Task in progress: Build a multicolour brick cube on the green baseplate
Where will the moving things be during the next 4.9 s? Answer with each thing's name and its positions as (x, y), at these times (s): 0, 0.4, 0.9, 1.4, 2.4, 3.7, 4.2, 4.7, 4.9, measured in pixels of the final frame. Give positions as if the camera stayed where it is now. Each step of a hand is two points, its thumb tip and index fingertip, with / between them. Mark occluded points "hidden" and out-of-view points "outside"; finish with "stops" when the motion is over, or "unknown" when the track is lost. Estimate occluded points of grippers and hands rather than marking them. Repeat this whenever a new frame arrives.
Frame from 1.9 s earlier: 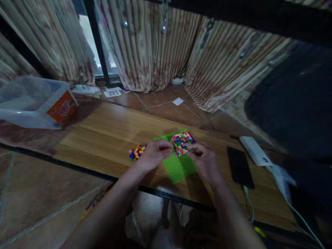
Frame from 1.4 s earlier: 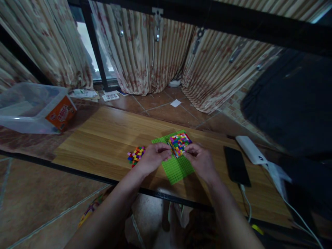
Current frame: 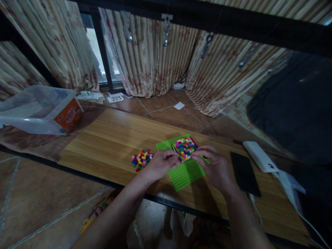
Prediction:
small magenta brick: hidden hidden hidden hidden hidden hidden (148, 157) (148, 155) (158, 158)
left hand: (180, 157)/(181, 159) (181, 162)/(184, 162) (184, 165)/(186, 164) (182, 164)/(184, 164) (141, 132)/(141, 132) (137, 135)/(139, 134) (141, 136)/(142, 136) (146, 137)/(146, 137) (149, 139)/(149, 139)
right hand: (194, 156)/(191, 156) (189, 157)/(187, 158) (191, 157)/(190, 158) (189, 155)/(191, 157) (176, 157)/(176, 160) (150, 157)/(147, 156) (150, 156)/(148, 158) (150, 156)/(148, 158) (160, 159)/(159, 161)

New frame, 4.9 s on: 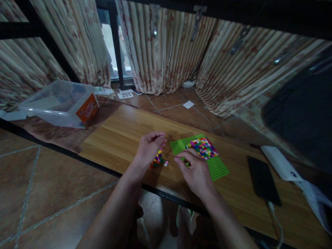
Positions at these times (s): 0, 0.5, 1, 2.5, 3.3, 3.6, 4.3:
green baseplate with multicolour brick cube: (200, 156) (200, 156) (200, 156) (197, 158) (206, 162) (207, 167) (203, 168)
small magenta brick: (175, 157) (201, 159) (202, 159) hidden hidden hidden hidden
left hand: (167, 137)/(167, 137) (175, 141)/(176, 142) (178, 143)/(180, 144) (162, 134)/(161, 133) (173, 140)/(171, 140) (170, 139)/(168, 138) (164, 138)/(165, 137)
right hand: (178, 157)/(176, 160) (202, 159)/(201, 161) (203, 158)/(203, 161) (195, 156)/(210, 141) (202, 163)/(205, 138) (201, 170)/(203, 144) (169, 167)/(164, 163)

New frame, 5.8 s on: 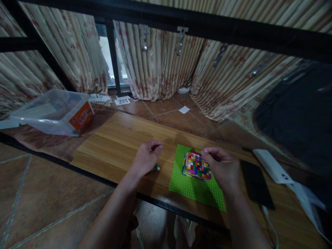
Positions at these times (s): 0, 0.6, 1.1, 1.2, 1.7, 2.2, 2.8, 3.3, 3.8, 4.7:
small light pink brick: (204, 151) (192, 149) stops
small white brick: (158, 168) (158, 168) (158, 168) (158, 168) (158, 168) (158, 168) (158, 170) (160, 168) (181, 156) (191, 151)
left hand: (163, 147)/(165, 147) (167, 150)/(169, 150) (166, 150)/(168, 151) (166, 150)/(168, 151) (165, 150)/(168, 150) (164, 149)/(166, 149) (159, 146)/(163, 145) (159, 146)/(162, 146) (161, 148)/(164, 147) (198, 162)/(193, 150)
right hand: (202, 151)/(204, 152) (195, 150)/(190, 149) (192, 150)/(188, 151) (192, 150)/(189, 150) (191, 150)/(190, 151) (195, 151)/(195, 149) (159, 172)/(157, 170) (162, 169)/(158, 170) (183, 159)/(182, 158) (194, 152)/(194, 151)

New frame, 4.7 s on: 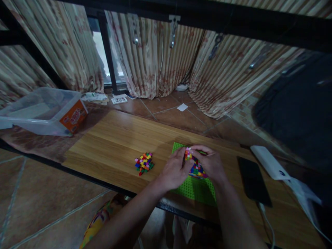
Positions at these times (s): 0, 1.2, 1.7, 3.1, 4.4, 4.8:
small green brick: hidden hidden hidden (157, 165) (191, 150) (191, 150)
small yellow brick: hidden hidden hidden (144, 139) (150, 141) (151, 141)
left hand: (193, 161)/(189, 148) (200, 167)/(190, 152) (185, 155)/(178, 144) (150, 137)/(151, 131) (157, 140)/(158, 136) (157, 141)/(157, 136)
right hand: (190, 150)/(190, 150) (189, 150)/(188, 150) (198, 146)/(198, 143) (158, 166)/(156, 166) (191, 150)/(191, 149) (193, 150)/(192, 146)

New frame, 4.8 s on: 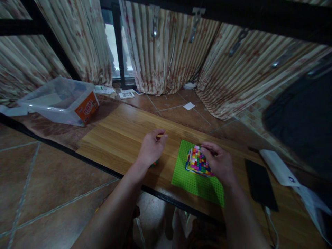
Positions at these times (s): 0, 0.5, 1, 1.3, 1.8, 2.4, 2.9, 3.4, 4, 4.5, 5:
small orange brick: hidden hidden hidden hidden hidden hidden (153, 161) (157, 161) (188, 147) (196, 149) (211, 149)
small orange brick: hidden hidden hidden hidden hidden hidden hidden hidden (185, 148) (194, 149) (184, 145)
small yellow brick: (160, 136) (160, 136) (161, 136) (159, 136) (156, 134) (154, 134) (153, 134) (154, 134) hidden hidden hidden
left hand: (167, 136)/(166, 131) (167, 136)/(167, 132) (167, 136)/(168, 132) (166, 135)/(166, 131) (161, 133)/(162, 129) (159, 133)/(160, 129) (159, 133)/(160, 129) (160, 133)/(161, 129) (187, 150)/(186, 150) (195, 151)/(193, 154) (184, 146)/(184, 148)
right hand: (201, 148)/(201, 144) (202, 146)/(198, 150) (200, 146)/(198, 147) (215, 142)/(209, 143) (160, 168)/(155, 168) (160, 163)/(156, 165) (158, 162)/(153, 160) (159, 162)/(157, 164) (189, 150)/(188, 144) (197, 151)/(194, 150) (214, 150)/(209, 149)

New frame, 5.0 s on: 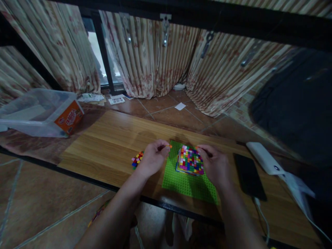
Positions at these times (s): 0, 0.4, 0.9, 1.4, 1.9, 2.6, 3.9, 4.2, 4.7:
small orange brick: (197, 148) (191, 148) (189, 148) (190, 149) hidden hidden hidden hidden hidden
small orange brick: (171, 147) (172, 148) (171, 148) (173, 149) (179, 149) (202, 146) (189, 148) (190, 148) hidden
left hand: (170, 148)/(171, 150) (172, 149)/(172, 151) (171, 149)/(171, 152) (173, 151)/(174, 152) (179, 152)/(182, 152) (177, 149)/(176, 148) (177, 151)/(177, 150) (177, 151)/(177, 150) (182, 151)/(184, 150)
right hand: (199, 149)/(196, 148) (193, 148)/(190, 150) (191, 148)/(189, 150) (193, 148)/(192, 146) (182, 152)/(179, 151) (203, 147)/(200, 147) (192, 149)/(190, 150) (191, 149)/(189, 150) (194, 152)/(189, 149)

